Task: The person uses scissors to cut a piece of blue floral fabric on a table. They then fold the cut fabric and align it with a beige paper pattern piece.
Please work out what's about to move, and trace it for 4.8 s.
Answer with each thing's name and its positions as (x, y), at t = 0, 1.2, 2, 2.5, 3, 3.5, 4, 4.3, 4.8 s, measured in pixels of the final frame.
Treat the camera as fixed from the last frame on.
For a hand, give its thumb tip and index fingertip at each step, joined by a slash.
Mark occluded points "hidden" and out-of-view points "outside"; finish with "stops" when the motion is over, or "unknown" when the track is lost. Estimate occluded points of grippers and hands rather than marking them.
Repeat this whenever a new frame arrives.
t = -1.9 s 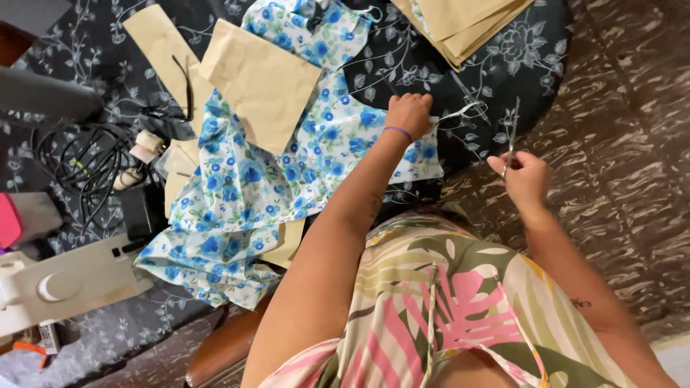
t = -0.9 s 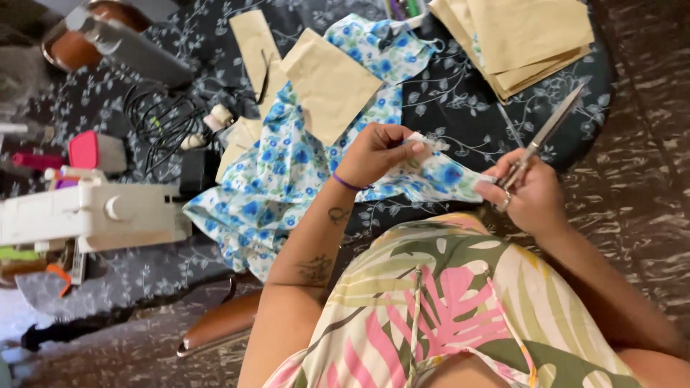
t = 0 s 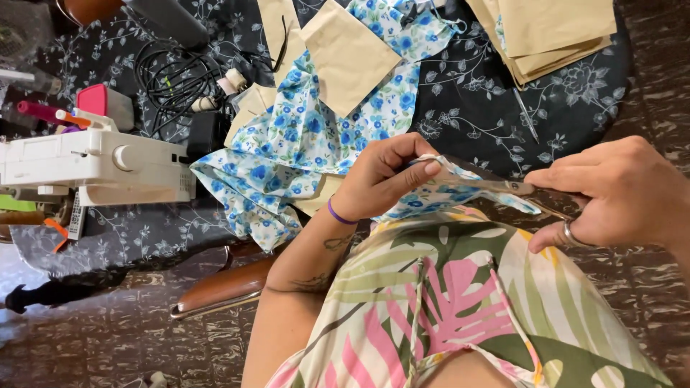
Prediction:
metal scissors: (513, 188) (521, 186) (497, 170) (495, 165) (482, 164) (485, 160) (506, 105) (519, 95) (507, 95)
blue floral fabric panel with straight edges: (442, 194) (440, 196) (432, 191) (422, 188) (428, 191) (420, 188) (450, 144) (462, 96) (430, 115)
left hand: (435, 166)/(437, 172) (430, 170)/(437, 166) (432, 166)/(435, 166) (425, 166)/(433, 168) (434, 170)/(436, 166) (426, 166)/(427, 173) (466, 107)/(470, 109) (433, 55)/(429, 53) (403, 105)/(382, 100)
right hand: (531, 257)/(532, 181) (528, 225)/(542, 193) (505, 240)/(512, 171) (508, 215)/(520, 168) (494, 230)/(502, 160) (544, 164)/(510, 161) (517, 157)/(520, 116) (524, 114)/(532, 92) (528, 114)/(532, 119)

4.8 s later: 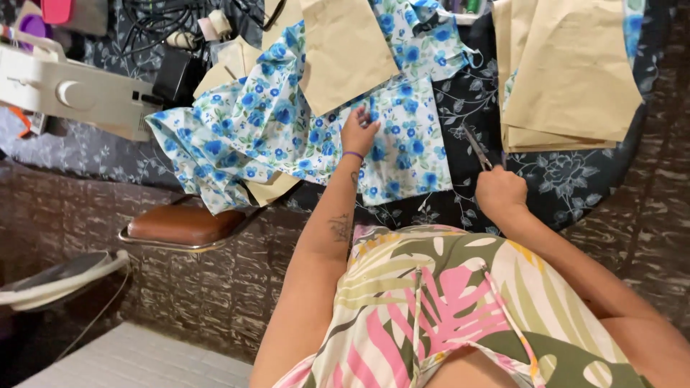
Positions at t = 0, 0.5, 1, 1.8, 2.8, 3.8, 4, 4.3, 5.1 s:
blue floral fabric panel with straight edges: (403, 142) (409, 142) (409, 139) (394, 137) (406, 134) (408, 134) (407, 129) (408, 129) (415, 141)
left hand: (380, 124)/(364, 107) (398, 108)/(405, 96) (394, 128)/(398, 100) (363, 175)/(355, 171) (391, 169)/(388, 163) (387, 169)/(385, 169) (394, 164)/(393, 167) (394, 163)/(394, 166) (332, 166)/(333, 172)
right hand: (489, 184)/(491, 190) (416, 87)/(416, 80) (438, 89)/(443, 91) (402, 162)/(402, 159) (394, 179)/(394, 176) (452, 139)/(459, 134) (398, 185)/(403, 168) (398, 173)/(399, 172) (511, 129)/(517, 131)

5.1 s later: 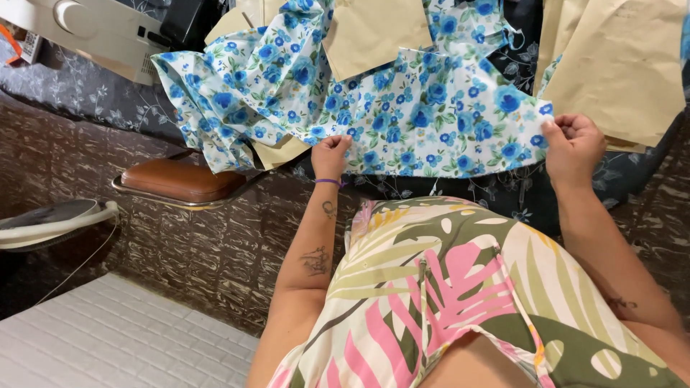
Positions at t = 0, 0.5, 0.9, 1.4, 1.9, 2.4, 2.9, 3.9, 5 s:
blue floral fabric panel with straight edges: (442, 121) (437, 122) (435, 122) (434, 122) (432, 121) (432, 122) (432, 122) (413, 122) (413, 122)
blue floral fabric piece with curved edge: (686, 41) (686, 41) (686, 41) (686, 41) (686, 41) (686, 41) (606, 21) (455, 64) (556, 77)
beige paper pattern piece: (617, 71) (617, 71) (617, 71) (617, 71) (617, 71) (614, 66) (633, 47) (406, 10) (577, 5)
left hand: (350, 136)/(349, 144) (339, 142)/(340, 152) (338, 143)/(340, 151) (335, 142)/(330, 141) (338, 148)/(328, 143) (340, 150)/(331, 146) (340, 147)/(331, 143) (431, 39)/outside (463, 122)/(466, 108)
right hand: (546, 120)/(551, 123) (548, 139)/(553, 141) (550, 150)/(549, 153) (513, 159)/(514, 160) (514, 144)/(521, 131) (514, 141)/(530, 116) (597, 86)/(604, 56) (496, 40)/outside (620, 85)/(673, 59)

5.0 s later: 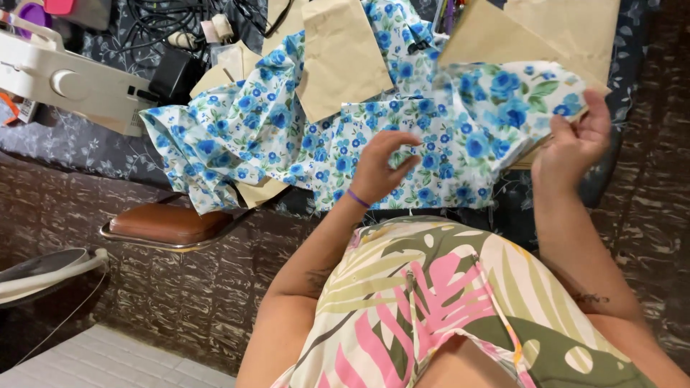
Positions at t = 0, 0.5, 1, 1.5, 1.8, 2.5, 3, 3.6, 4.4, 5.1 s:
blue floral fabric piece with curved edge: (501, 111) (465, 121) (469, 147) (464, 151) (466, 153) (470, 176) (467, 201) (463, 198) (464, 187) (464, 184)
beige paper pattern piece: (505, 54) (463, 79) (486, 120) (501, 168) stops
left hand: (420, 157)/(421, 144) (466, 167)/(463, 161) (470, 164)/(471, 158) (473, 156)/(473, 152) (474, 169)/(471, 165) (473, 187)/(478, 187) (469, 185)/(472, 182) (464, 180)/(468, 160) (460, 171)/(458, 165) (445, 164)/(446, 165)
right hand: (553, 116)/(589, 94) (525, 112)/(548, 84) (515, 124)/(537, 99) (477, 176)/(489, 161) (488, 172)/(493, 168) (492, 178)/(481, 173) (481, 191)/(478, 190) (479, 185)/(479, 187) (470, 186)/(486, 165) (490, 170)/(494, 171)

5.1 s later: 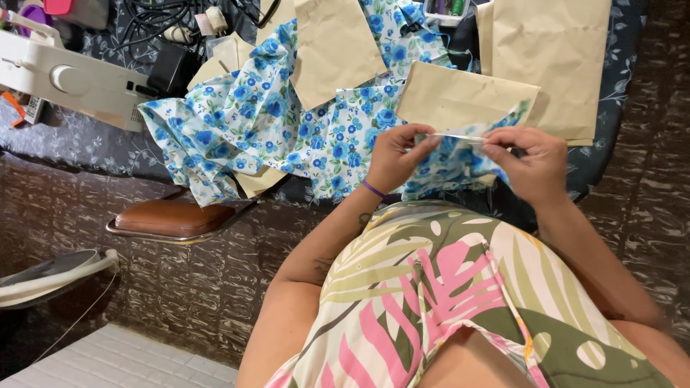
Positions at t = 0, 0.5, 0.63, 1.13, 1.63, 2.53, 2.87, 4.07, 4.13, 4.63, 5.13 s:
blue floral fabric piece with curved edge: (458, 160) (425, 136) (402, 133) (378, 138) (364, 130) (374, 147) (372, 149) (371, 141) (372, 142) (379, 149) (376, 161)
beige paper pattern piece: (467, 108) (467, 108) (467, 108) (467, 108) (467, 108) (467, 108) (467, 108) (467, 108) (467, 108) (401, 68) (455, 81)
left hand: (437, 138)/(438, 140) (381, 109)/(388, 115) (353, 108)/(356, 107) (351, 142)/(322, 126) (416, 177)/(411, 155) (403, 197)/(410, 171) (403, 206)/(409, 171) (352, 118)/(332, 96) (354, 117)/(335, 96) (355, 119)/(347, 112) (348, 150)/(348, 147)
right hand: (482, 143)/(487, 144) (502, 115)/(502, 117) (491, 126)/(492, 125) (468, 91)/(471, 88) unknown

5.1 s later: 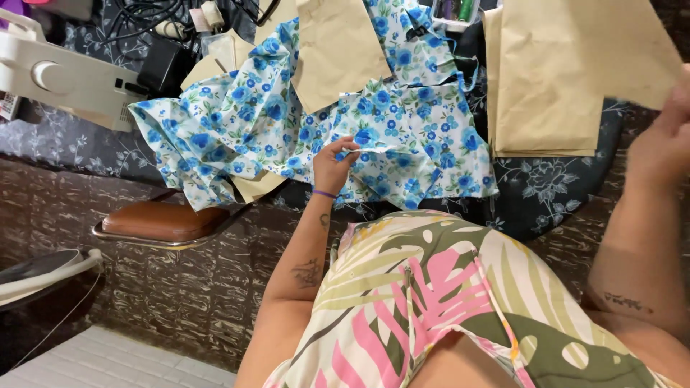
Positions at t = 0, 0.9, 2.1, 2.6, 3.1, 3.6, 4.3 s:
blue floral fabric piece with curved edge: (386, 162) (399, 179) (441, 162) (401, 162) (374, 160) (360, 157) (301, 151)
beige paper pattern piece: (488, 111) (537, 92) (495, 177) stops
left hand: (359, 150)/(359, 148) (375, 174)/(375, 166) (337, 149)/(336, 141) (300, 164)/(298, 153) (311, 180)/(313, 186) (281, 178)/(283, 182) (268, 235)/(256, 229)

